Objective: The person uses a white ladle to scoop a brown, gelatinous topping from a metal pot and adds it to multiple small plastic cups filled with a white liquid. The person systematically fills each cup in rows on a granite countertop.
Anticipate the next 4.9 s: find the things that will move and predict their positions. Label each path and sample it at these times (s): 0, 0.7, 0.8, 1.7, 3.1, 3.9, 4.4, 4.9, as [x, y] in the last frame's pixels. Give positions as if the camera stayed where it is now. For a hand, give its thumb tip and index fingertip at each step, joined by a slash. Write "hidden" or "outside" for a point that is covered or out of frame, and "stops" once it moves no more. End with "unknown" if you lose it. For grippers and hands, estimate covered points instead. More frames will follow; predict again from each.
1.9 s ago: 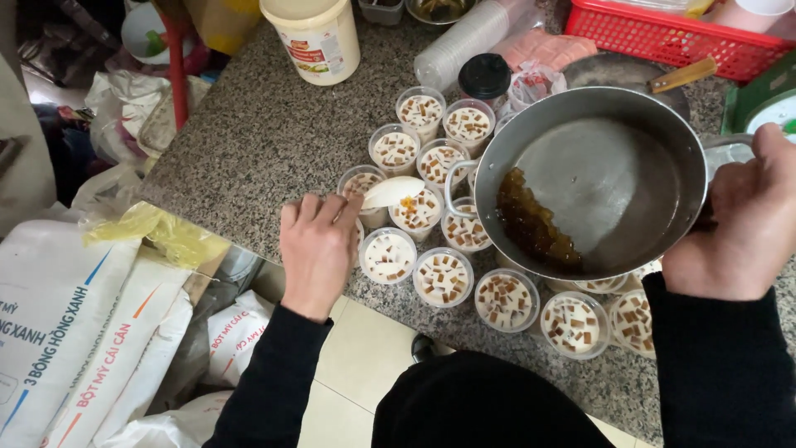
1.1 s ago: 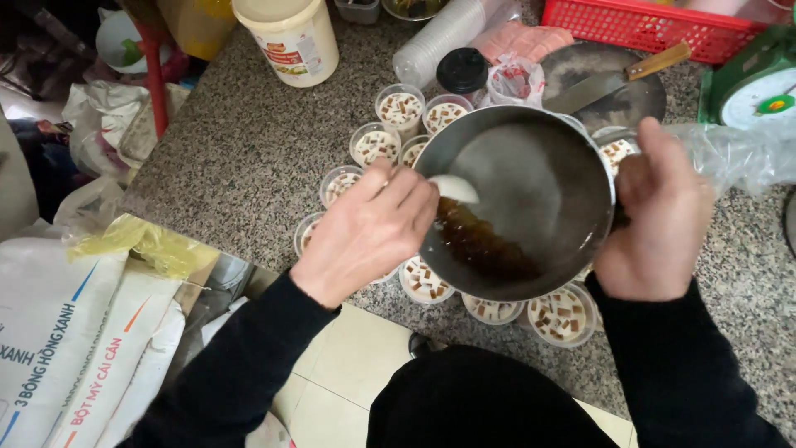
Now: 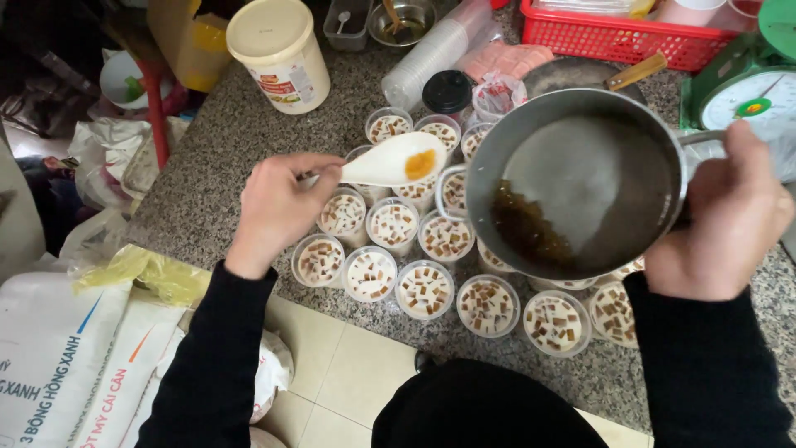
metal pot with two handles: [576, 184] [599, 189] [593, 192] [532, 208] [668, 197] [746, 259] [718, 235] [747, 197]
white plastic ladle: [386, 163] [389, 160] [386, 140] [476, 233] [418, 105] [665, 288] [639, 230] [464, 131]
left hand: [335, 169]/[348, 164] [359, 170]/[365, 153] [365, 163]/[360, 141] [438, 222]/[456, 221] [397, 113]/[396, 99] [622, 272]/[632, 279] [575, 218]/[592, 211] [440, 133]/[442, 128]
right hand: [738, 128]/[750, 210] [774, 139]/[772, 209] [762, 141]/[766, 209] [664, 141]/[689, 209] outside outside outside outside

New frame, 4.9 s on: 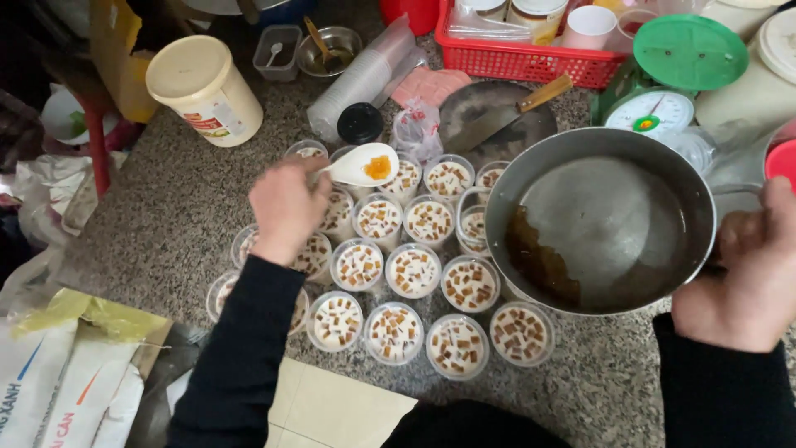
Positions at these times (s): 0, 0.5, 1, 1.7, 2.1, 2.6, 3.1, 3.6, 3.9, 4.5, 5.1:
metal pot with two handles: [601, 220] [604, 222] [602, 230] [559, 235] [535, 241] [518, 245] [539, 241] [531, 255] [537, 256] [528, 263] [537, 287]
white plastic ladle: [356, 167] [363, 162] [346, 192] [481, 221] [480, 243] [461, 269] [356, 251] [327, 270] [325, 272] [311, 317] [335, 342]
left hand: [330, 170]/[334, 164] [339, 171]/[341, 163] [315, 203]/[316, 192] [433, 224]/[454, 208] [448, 241]/[448, 245] [418, 259]/[435, 252] [308, 276]/[316, 255] [295, 300]/[299, 279] [291, 304]/[295, 283] [280, 369]/[277, 344] [290, 410]/[288, 390]
right hand: [774, 183]/[764, 252] [776, 186]/[769, 257] [766, 189]/[761, 257] [703, 166]/[720, 231] [656, 165]/[689, 231] [635, 170]/[667, 234] [671, 172]/[698, 241] [657, 180]/[678, 241] [665, 185]/[686, 243] [650, 188]/[667, 240] [656, 209]/[695, 272]

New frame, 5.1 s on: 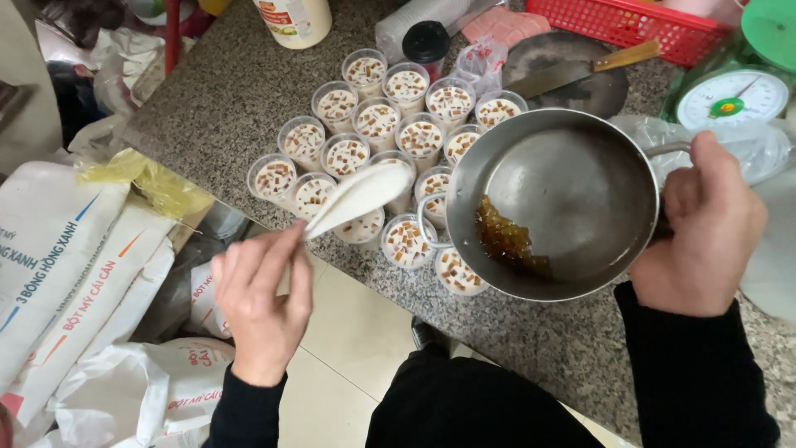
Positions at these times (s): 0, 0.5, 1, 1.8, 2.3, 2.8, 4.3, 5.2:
metal pot with two handles: [552, 204] [535, 263] [558, 273] [612, 256] [618, 252] [665, 232] [634, 210] [677, 209]
white plastic ladle: [353, 199] [479, 269] [494, 286] [377, 244] [375, 233] [427, 181] [546, 181] [494, 92]
left hand: [302, 244]/[304, 224] [445, 264]/[440, 274] [442, 283]/[459, 272] [342, 266]/[342, 252] [338, 255]/[339, 241] [390, 208]/[398, 182] [487, 178]/[514, 161] [456, 118]/[461, 94]
right hand: [696, 141]/[714, 205] [637, 217]/[675, 257] [685, 203]/[716, 278] [793, 200]/outside outside outside outside outside

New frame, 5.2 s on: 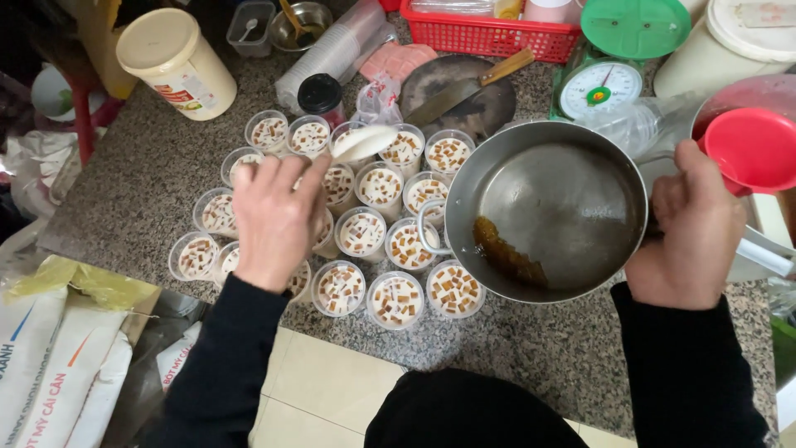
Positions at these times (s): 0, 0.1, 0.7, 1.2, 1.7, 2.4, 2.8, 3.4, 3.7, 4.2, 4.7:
metal pot with two handles: [545, 212] [543, 211] [518, 225] [512, 225] [561, 201] [579, 209] [560, 215] [545, 223] [550, 218] [613, 223] [606, 232]
white plastic ladle: [358, 143] [380, 134] [470, 239] [474, 244] [387, 113] [386, 113] [502, 185] [504, 259] [504, 223] [436, 126] [442, 132]
left hand: [330, 174]/[327, 152] [331, 173]/[335, 149] [436, 237]/[432, 241] [429, 240]/[453, 233] [342, 137]/[353, 117] [358, 131]/[363, 114] [461, 186]/[470, 174] [463, 245]/[485, 243] [454, 218]/[478, 209] [392, 145]/[407, 127] [402, 148]/[419, 131]
right hand: [684, 144]/[703, 203] [678, 141]/[700, 208] [630, 144]/[659, 206] [625, 143]/[652, 205] [709, 138]/[723, 207] [720, 153]/[728, 209] [700, 143]/[730, 205] [678, 157]/[699, 219] [690, 157]/[708, 222] [775, 180]/[775, 228] [762, 186]/[774, 253]

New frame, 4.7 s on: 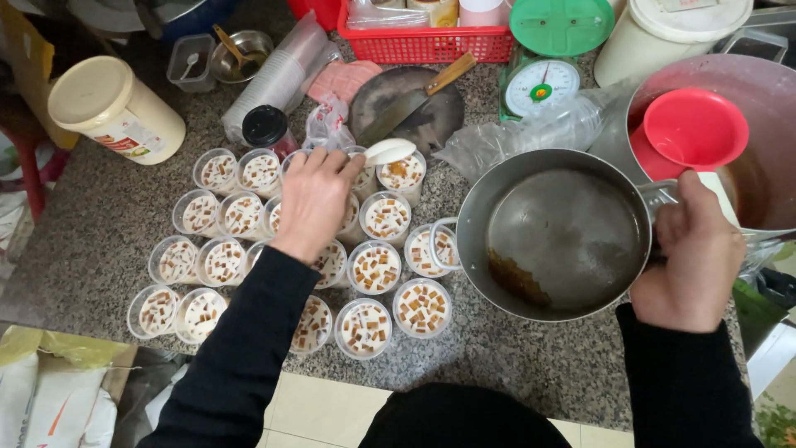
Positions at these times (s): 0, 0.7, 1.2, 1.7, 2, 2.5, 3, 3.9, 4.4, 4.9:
metal pot with two handles: [553, 234] [535, 235] [516, 241] [525, 235] [544, 231] [547, 240] [546, 281] [579, 364] [578, 340] [586, 284]
white plastic ladle: [383, 153] [478, 240] [502, 284] [439, 221] [351, 201] [363, 201] [488, 284] [559, 390] [382, 291] [344, 280]
left hand: [345, 174]/[360, 155] [443, 241]/[438, 245] [452, 278]/[475, 274] [376, 244]/[400, 218] [306, 234]/[318, 212] [340, 237]/[335, 215] [455, 288]/[446, 298] [502, 403]/[513, 384] [342, 339]/[345, 307] [305, 322]/[312, 298]
right hand: [688, 174]/[707, 239] [662, 162]/[696, 229] [635, 168]/[667, 231] [644, 180]/[664, 226] [678, 166]/[698, 232] [679, 176]/[705, 237] [679, 202]/[718, 269] [705, 310]/[735, 390] [728, 302]/[750, 379] [789, 262]/[763, 315]

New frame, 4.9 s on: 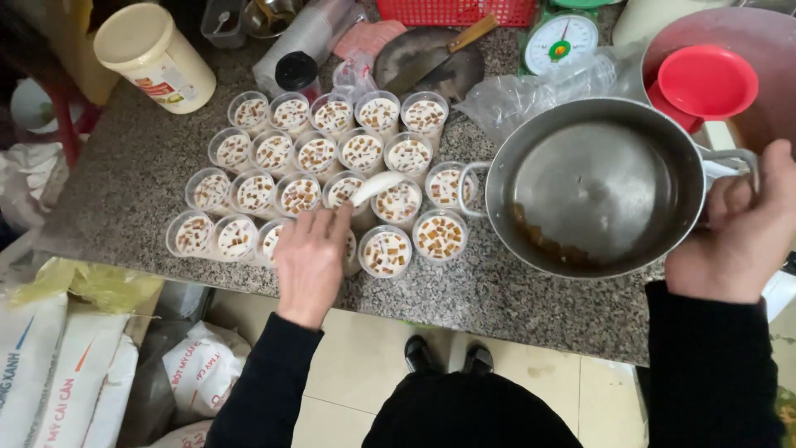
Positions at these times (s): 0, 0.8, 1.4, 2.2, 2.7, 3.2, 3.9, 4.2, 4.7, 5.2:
metal pot with two handles: [595, 188] [490, 96] [465, 92] [464, 94] [455, 133] [449, 149] [406, 167] [377, 178] [366, 185] [409, 165]
white plastic ladle: [373, 188] [464, 138] [447, 144] [431, 139] [433, 184] [420, 242] [395, 212] [383, 207] [362, 268] [363, 222]
left hand: [337, 225]/[344, 202] [432, 158]/[432, 149] [417, 171]/[421, 159] [395, 178]/[402, 166] [398, 220]/[407, 202] [379, 288]/[390, 265] [365, 241]/[372, 225] [353, 244]/[358, 227] [331, 311]/[335, 292] [342, 288]/[339, 264]
right hand: [776, 145]/[750, 196] [599, 41]/[595, 105] [536, 37]/[542, 90] [536, 47]/[541, 103] [544, 77]/[539, 136] [523, 105]/[525, 160] [489, 94]/[501, 154] [448, 113]/[467, 167] [416, 149]/[441, 194] [491, 107]/[499, 163]

